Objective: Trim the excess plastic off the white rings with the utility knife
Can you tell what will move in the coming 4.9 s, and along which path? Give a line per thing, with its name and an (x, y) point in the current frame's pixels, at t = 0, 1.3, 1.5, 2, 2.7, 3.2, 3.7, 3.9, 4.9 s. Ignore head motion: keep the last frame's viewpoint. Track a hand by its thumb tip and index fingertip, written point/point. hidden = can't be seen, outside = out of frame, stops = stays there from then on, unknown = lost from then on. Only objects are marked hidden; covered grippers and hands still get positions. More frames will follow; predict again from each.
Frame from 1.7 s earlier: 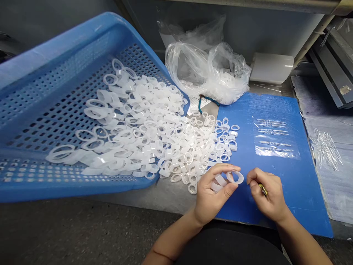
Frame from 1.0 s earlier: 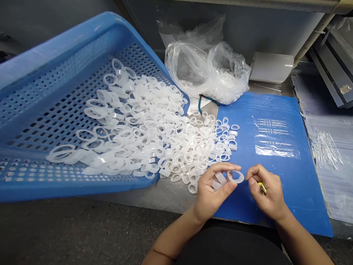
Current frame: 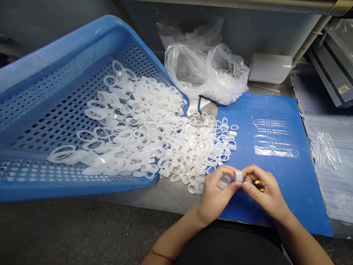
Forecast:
yellow and black utility knife: (258, 185) (248, 181) (252, 177) (263, 167) (260, 165) (261, 179) (259, 178) (259, 177) (257, 170)
white plastic ring: (239, 177) (230, 173) (230, 172) (247, 191) (242, 150) (244, 174) (241, 173) stops
small bunch of white plastic rings: (224, 182) (218, 178) (218, 176) (231, 198) (227, 180) stops
left hand: (243, 181)/(237, 178) (232, 177)/(236, 164) (230, 174)/(235, 162) (246, 188)/(257, 184) (245, 181)/(242, 184) (246, 180)/(242, 174) (244, 178)/(239, 177) (241, 174)/(239, 176) (239, 173)/(238, 177)
right hand: (240, 182)/(241, 181) (237, 177)/(237, 186) (240, 174)/(238, 178) (251, 159)/(248, 155) (242, 151)/(244, 157) (247, 172)/(250, 179) (242, 174)/(242, 175) (240, 174)/(242, 173) (238, 175)/(244, 174)

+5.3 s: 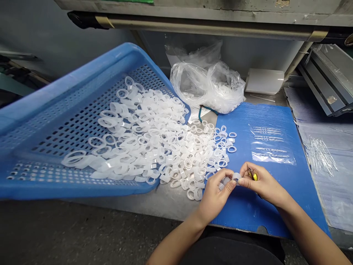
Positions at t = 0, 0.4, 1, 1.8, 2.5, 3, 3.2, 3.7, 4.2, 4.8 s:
yellow and black utility knife: (253, 175) (254, 176) (252, 181) (250, 181) (240, 158) (247, 167) (253, 180) (256, 191) (270, 190) (273, 188)
white plastic ring: (236, 178) (236, 179) (235, 178) (233, 178) (216, 168) (211, 169) (208, 170) (223, 169) (233, 190) (231, 172)
small bunch of white plastic rings: (223, 183) (223, 184) (222, 184) (220, 185) (204, 191) (202, 189) (199, 192) (222, 182) (231, 212) (230, 186)
white plastic ring with ragged inner edge: hidden hidden hidden hidden (231, 150) (229, 151) (237, 167) (238, 177) (261, 216) (251, 181)
left hand: (237, 178)/(236, 181) (237, 179)/(236, 183) (235, 179)/(234, 183) (233, 179)/(232, 182) (216, 175)/(212, 171) (210, 173)/(208, 170) (203, 176)/(208, 168) (239, 181)/(235, 171) (257, 225)/(255, 204) (252, 186)/(252, 176)
right hand: (234, 180)/(242, 179) (234, 181)/(242, 180) (233, 180)/(241, 180) (231, 182)/(239, 179) (230, 157)/(230, 161) (227, 159)/(232, 160) (238, 164)/(241, 168) (243, 175)/(246, 178) (263, 172)/(261, 182) (256, 178)/(256, 186)

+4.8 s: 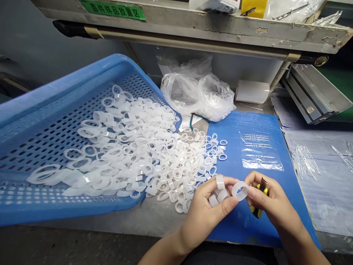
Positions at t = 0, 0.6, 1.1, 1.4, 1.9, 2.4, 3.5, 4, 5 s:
yellow and black utility knife: (260, 197) (260, 182) (255, 187) (252, 186) (253, 193) (254, 193) (258, 186) (269, 198) hidden
white plastic ring: (220, 182) (223, 178) (232, 185) (233, 186) (234, 186) (234, 188) (227, 178) (245, 184) (254, 194)
small bunch of white plastic rings: (218, 197) (222, 197) (221, 194) (220, 193) (218, 191) (217, 191) (217, 193) (229, 189) hidden
white plastic ring with ragged inner edge: (240, 191) (245, 180) hidden hidden hidden hidden (245, 187) (245, 187) hidden
left hand: (240, 196)/(240, 186) (232, 181)/(238, 182) (234, 189)/(235, 197) (234, 188)/(234, 192) (237, 190)/(236, 181) (238, 191)/(235, 185) (230, 177)/(234, 170) (249, 190)/(249, 176) (253, 198)/(261, 192)
right hand: (244, 188)/(245, 196) (244, 180)/(244, 184) (239, 185)/(239, 187) (236, 184)/(240, 192) (237, 181)/(239, 193) (240, 181)/(235, 194) (246, 182)/(245, 185) (255, 195)/(254, 200) (254, 200)/(252, 212)

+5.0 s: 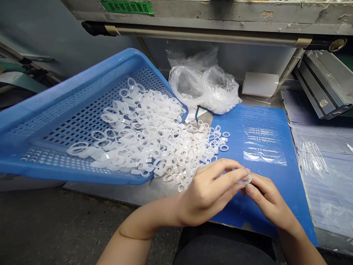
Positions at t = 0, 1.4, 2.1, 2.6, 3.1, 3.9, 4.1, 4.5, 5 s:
yellow and black utility knife: hidden (279, 190) (255, 177) (238, 176) (228, 186) (229, 182) (229, 181) (235, 177) (235, 177)
white plastic ring with ragged inner edge: hidden (243, 176) (236, 167) (225, 163) (220, 165) (219, 166) (219, 167) (213, 157) (213, 162)
left hand: (241, 181)/(250, 176) (220, 94)/(224, 98) (215, 168)/(218, 171) (209, 168)/(209, 172) (221, 169)/(225, 162) (220, 171)/(223, 163) (219, 172)/(224, 164) (214, 155)/(220, 156) (214, 158)/(221, 160)
right hand: (244, 185)/(243, 196) (246, 180)/(245, 180) (233, 174)/(237, 176) (224, 171)/(224, 173) (224, 164)/(224, 171) (225, 165)/(225, 169) (223, 166)/(225, 171) (230, 164)/(229, 166) (229, 163)/(228, 166)

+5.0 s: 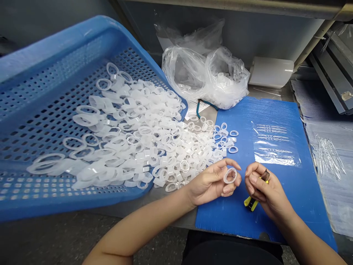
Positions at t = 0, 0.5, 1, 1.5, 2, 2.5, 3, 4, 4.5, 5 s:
yellow and black utility knife: (256, 191) (256, 192) (258, 190) (257, 194) (258, 196) (259, 196) (255, 191) (253, 188) (246, 186) (243, 181)
white plastic ring with ragged inner edge: (230, 175) (232, 180) (233, 176) (241, 181) (251, 186) (251, 193) (238, 192) (233, 176) (234, 179) (232, 176)
left hand: (231, 170)/(238, 170) (233, 175)/(237, 176) (235, 177)/(233, 169) (225, 168)/(225, 172) (230, 177)/(226, 181) (228, 181)/(229, 185) (239, 196)/(244, 186) (237, 185)/(238, 172) (234, 183)/(242, 175) (233, 182)/(239, 172)
right hand: (249, 174)/(245, 176) (248, 175)/(245, 178) (241, 180)/(239, 186) (242, 183)/(242, 191) (256, 189)/(251, 197) (256, 201)/(252, 204) (247, 176)/(241, 190) (242, 188)/(240, 184) (240, 185)/(237, 192) (241, 181)/(237, 185)

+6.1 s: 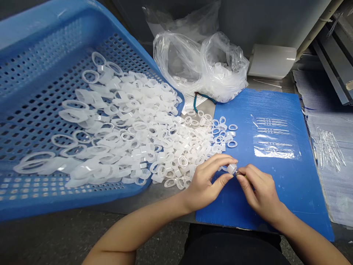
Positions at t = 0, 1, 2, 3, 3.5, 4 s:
yellow and black utility knife: (242, 174) (263, 192) (253, 181) (272, 160) (252, 175) (250, 176)
white plastic ring with ragged inner edge: (232, 169) (232, 166) (231, 177) (222, 171) (217, 168) hidden
white plastic ring: hidden hidden (232, 144) (232, 144) (233, 164) (232, 166)
left hand: (232, 174)/(238, 164) (234, 166)/(241, 159) (238, 174)/(247, 168) (249, 185)/(237, 199) (236, 169)/(235, 155) (233, 165)/(233, 175)
right hand: (239, 175)/(235, 178) (247, 180)/(245, 191) (237, 175)/(237, 185) (241, 152)/(236, 147) (236, 161)/(235, 169) (237, 159)/(234, 168)

